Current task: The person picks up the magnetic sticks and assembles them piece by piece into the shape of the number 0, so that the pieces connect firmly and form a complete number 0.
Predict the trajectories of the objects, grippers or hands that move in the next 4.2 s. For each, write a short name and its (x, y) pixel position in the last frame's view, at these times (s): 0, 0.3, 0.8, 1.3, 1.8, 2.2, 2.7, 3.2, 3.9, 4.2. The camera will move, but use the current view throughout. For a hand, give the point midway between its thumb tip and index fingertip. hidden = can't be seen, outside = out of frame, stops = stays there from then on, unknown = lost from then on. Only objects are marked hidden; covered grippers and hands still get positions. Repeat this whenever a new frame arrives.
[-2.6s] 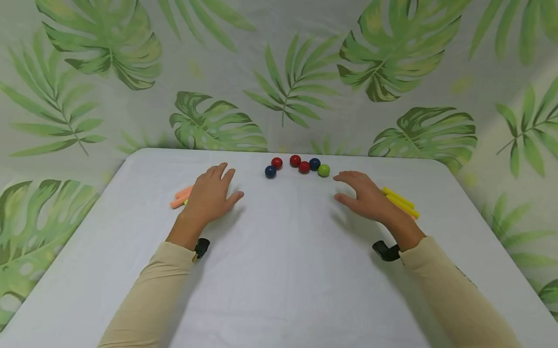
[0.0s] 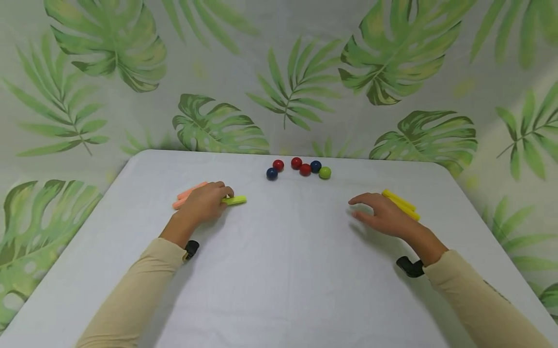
lime green magnetic stick: (230, 201) (250, 199) (276, 197) (291, 197) (296, 198) stops
green magnetic ball: (324, 173) (324, 173) (324, 173) (324, 173) (324, 173) (324, 173) (324, 173) (328, 176) (335, 178) (332, 181)
left hand: (234, 200) (254, 199) (280, 197) (293, 196) stops
right hand: (355, 208) (351, 202) (341, 185) (338, 175) (335, 170) (330, 170) (329, 172) (330, 174) (338, 177) (335, 180)

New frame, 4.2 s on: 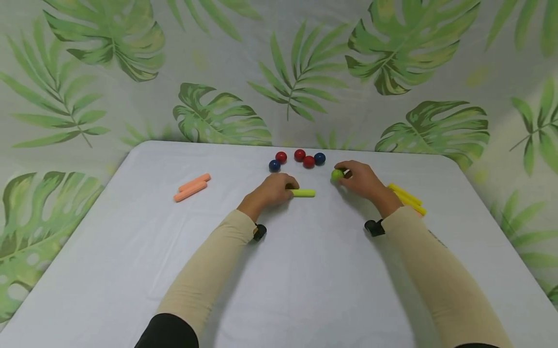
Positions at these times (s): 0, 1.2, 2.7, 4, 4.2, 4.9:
lime green magnetic stick: (299, 192) (296, 186) (306, 181) stops
green magnetic ball: (337, 175) (326, 183) stops
left hand: (298, 191) (296, 184) (304, 179) (278, 165) (272, 164) (280, 169)
right hand: (340, 173) (329, 182) stops

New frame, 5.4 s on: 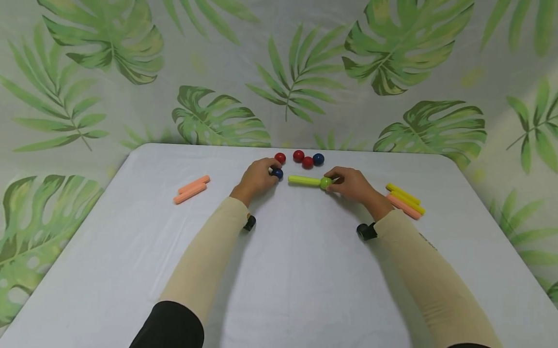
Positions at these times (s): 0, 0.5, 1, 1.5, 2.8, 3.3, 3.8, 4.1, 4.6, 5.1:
left hand: (283, 173) (279, 174) (279, 175) (283, 177) (285, 177) (285, 178) (268, 174) (249, 180) (204, 188) (199, 191)

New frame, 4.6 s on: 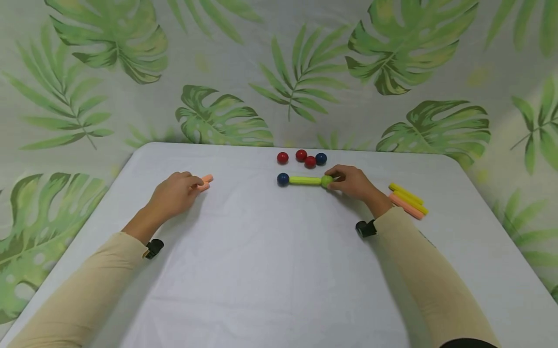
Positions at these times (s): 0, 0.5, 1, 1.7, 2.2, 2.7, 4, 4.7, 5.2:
salmon orange magnetic stick: (199, 189) (195, 191) (195, 202) (199, 205) (221, 203) (247, 196) (278, 193) stops
left hand: (207, 187) (202, 190) (208, 197) (213, 200) (235, 195) (256, 185) (284, 183) stops

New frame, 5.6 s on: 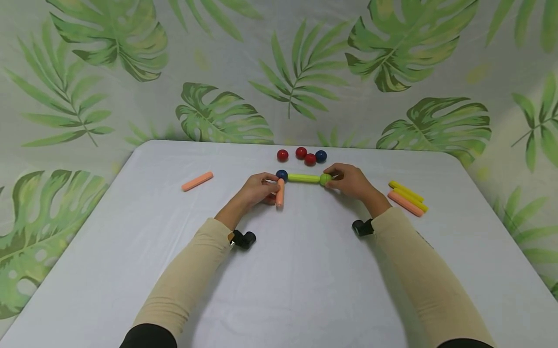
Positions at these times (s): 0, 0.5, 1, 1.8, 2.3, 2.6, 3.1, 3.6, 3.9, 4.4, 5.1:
left hand: (284, 184) (275, 179) (274, 173) (284, 174) stops
right hand: (328, 179) (328, 179) (328, 179) (327, 178) (327, 178) (327, 178) (325, 167) (316, 157) (316, 160) stops

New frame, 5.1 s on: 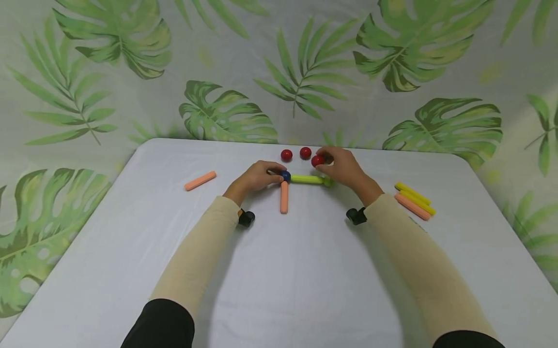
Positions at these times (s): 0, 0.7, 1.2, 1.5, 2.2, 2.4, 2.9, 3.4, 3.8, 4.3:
red magnetic ball: (317, 161) (296, 207) (285, 215) stops
right hand: (319, 162) (298, 209) (287, 214) (283, 216) (284, 216) (286, 215) (286, 201) stops

